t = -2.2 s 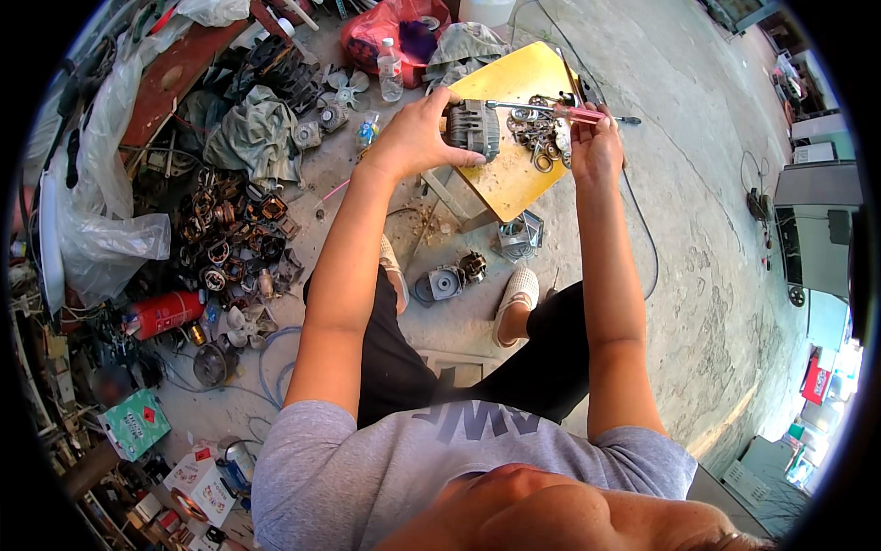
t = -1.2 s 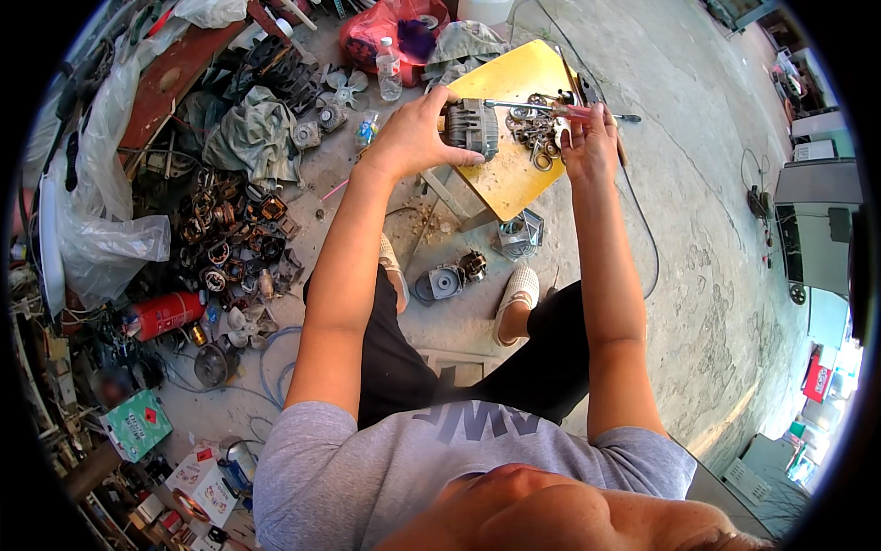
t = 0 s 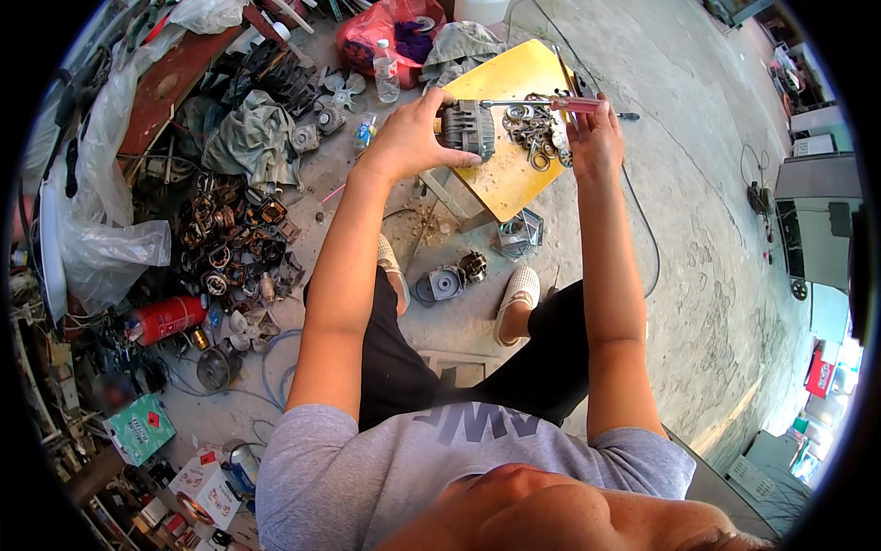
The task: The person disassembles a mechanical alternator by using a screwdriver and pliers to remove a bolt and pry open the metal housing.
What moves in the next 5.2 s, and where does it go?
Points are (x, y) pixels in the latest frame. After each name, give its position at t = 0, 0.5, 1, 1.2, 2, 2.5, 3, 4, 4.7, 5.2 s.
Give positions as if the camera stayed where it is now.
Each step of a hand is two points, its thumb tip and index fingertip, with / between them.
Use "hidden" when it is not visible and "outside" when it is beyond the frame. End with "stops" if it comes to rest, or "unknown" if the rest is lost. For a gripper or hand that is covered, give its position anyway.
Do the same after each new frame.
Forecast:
red-handled socket screwdriver: (548, 103) (546, 107) (547, 109) (548, 108) (548, 109) (547, 106) (545, 106) (535, 192) (528, 189) (569, 190)
right hand: (602, 103)/(596, 94) (596, 109)/(591, 101) (594, 106)/(591, 101) (594, 107)/(593, 100) (603, 110)/(596, 99) (598, 104)/(595, 97) (593, 102)/(592, 98) (497, 110)/(498, 119) (499, 114)/(499, 118) (541, 114)/(545, 110)

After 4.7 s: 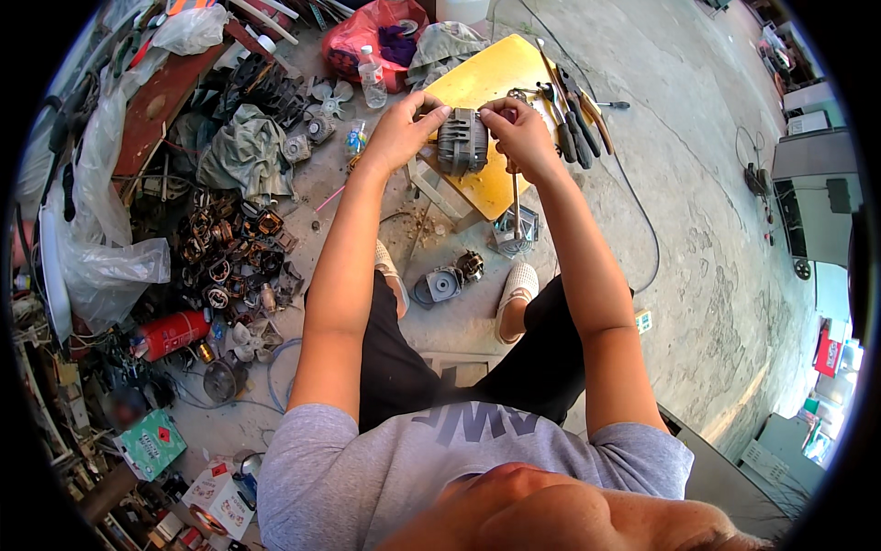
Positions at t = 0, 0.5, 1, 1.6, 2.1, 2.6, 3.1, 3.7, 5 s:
red-handled socket screwdriver: (515, 185) (557, 183) (531, 184) (563, 130) (542, 134) (540, 134) (541, 136) (542, 137) (550, 140)
left hand: (449, 110)/(442, 113) (450, 102)/(446, 102) (479, 110)/(483, 96) (465, 169)/(456, 94) (469, 165)/(445, 102) (460, 165)/(445, 101) stops
right hand: (480, 112)/(481, 116) (524, 108)/(528, 105) (488, 106)/(488, 119) (611, 78)/(595, 85) (594, 99)/(577, 104) (590, 115)/(580, 109) (589, 125)/(585, 115) (590, 124)/(584, 115) (601, 128)/(591, 120)

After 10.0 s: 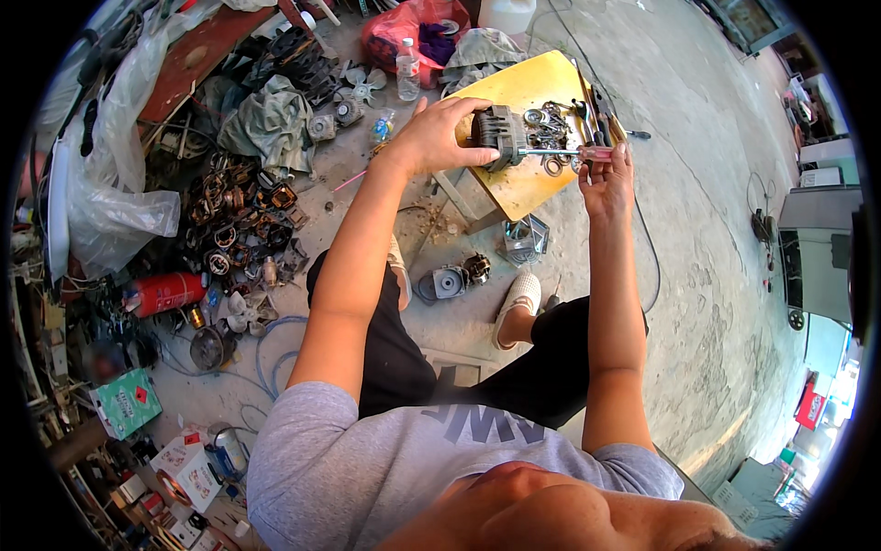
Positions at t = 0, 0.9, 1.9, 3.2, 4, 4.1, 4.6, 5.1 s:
red-handled socket screwdriver: (573, 153) (573, 152) (571, 154) (581, 158) (547, 224) (547, 224) (541, 220) (537, 230)
left hand: (489, 155)/(485, 104) (496, 154)/(484, 103) (493, 154)/(484, 103) (491, 149)/(480, 108) (489, 157)/(490, 146) (489, 157)/(489, 146) (491, 156)/(488, 147) (486, 140)/(483, 128)
right hand: (622, 150)/(614, 143) (623, 149)/(617, 142) (622, 154)/(615, 146) (631, 149)/(621, 142) (522, 142)/(526, 151) (521, 143)/(524, 151) (523, 147)/(525, 150) (513, 153)/(515, 150)

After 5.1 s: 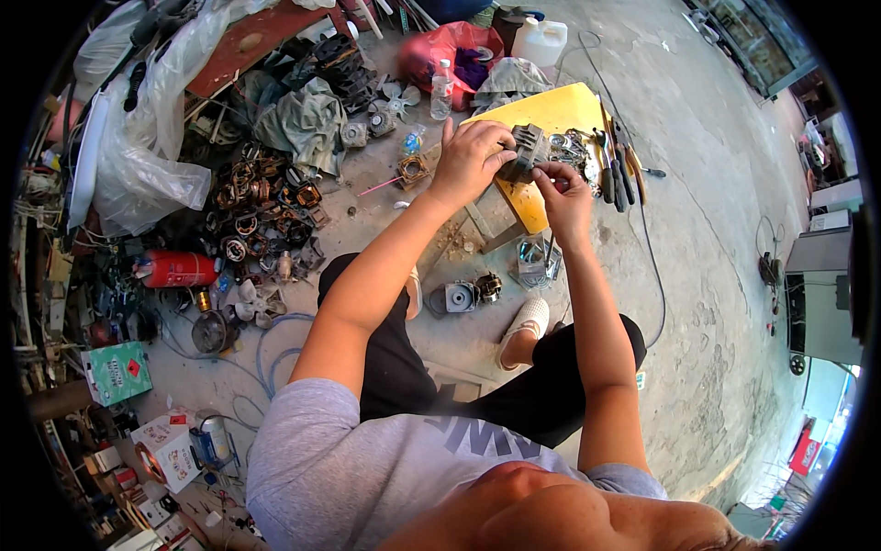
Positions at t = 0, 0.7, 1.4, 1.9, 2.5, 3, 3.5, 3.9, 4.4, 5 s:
red-handled socket screwdriver: (552, 245) (554, 187) (561, 189) (560, 186) hidden hidden hidden hidden hidden hidden

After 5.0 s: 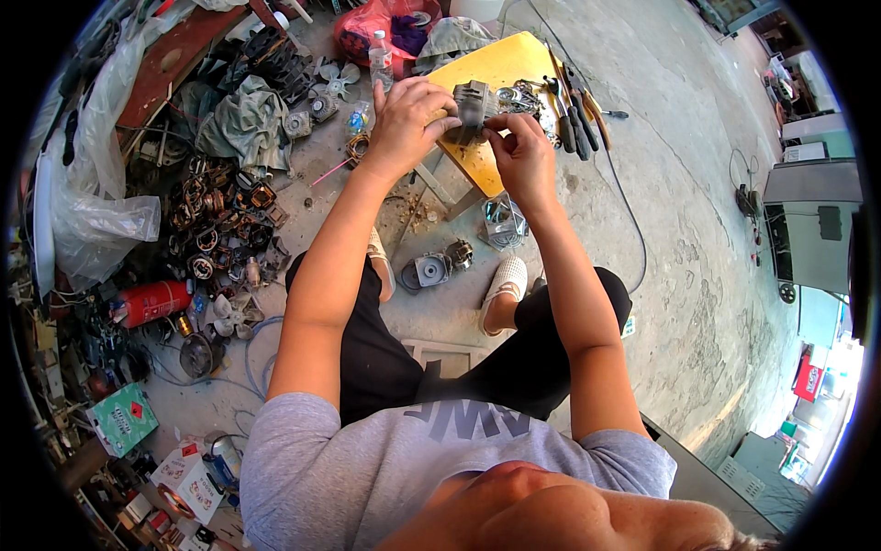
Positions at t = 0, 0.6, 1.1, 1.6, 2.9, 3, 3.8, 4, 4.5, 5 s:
red-handled socket screwdriver: hidden hidden hidden hidden hidden hidden hidden (547, 138) (530, 209) (547, 184)
left hand: (454, 122)/(448, 108) (449, 122)/(447, 108) (450, 126)/(451, 111) (451, 121)/(448, 107) (444, 123)/(451, 111) (444, 123)/(451, 111) (454, 114)/(449, 105) (455, 107)/(450, 97) (482, 144)/(479, 120) (464, 143)/(456, 76)
right hand: (488, 132)/(493, 126) (489, 134)/(492, 127) (490, 132)/(494, 126) (487, 134)/(492, 128) (488, 133)/(493, 126) (487, 133)/(494, 126) (500, 133)/(505, 125) (525, 130)/(529, 124) (497, 147)/(492, 148) (543, 113)/(554, 103)

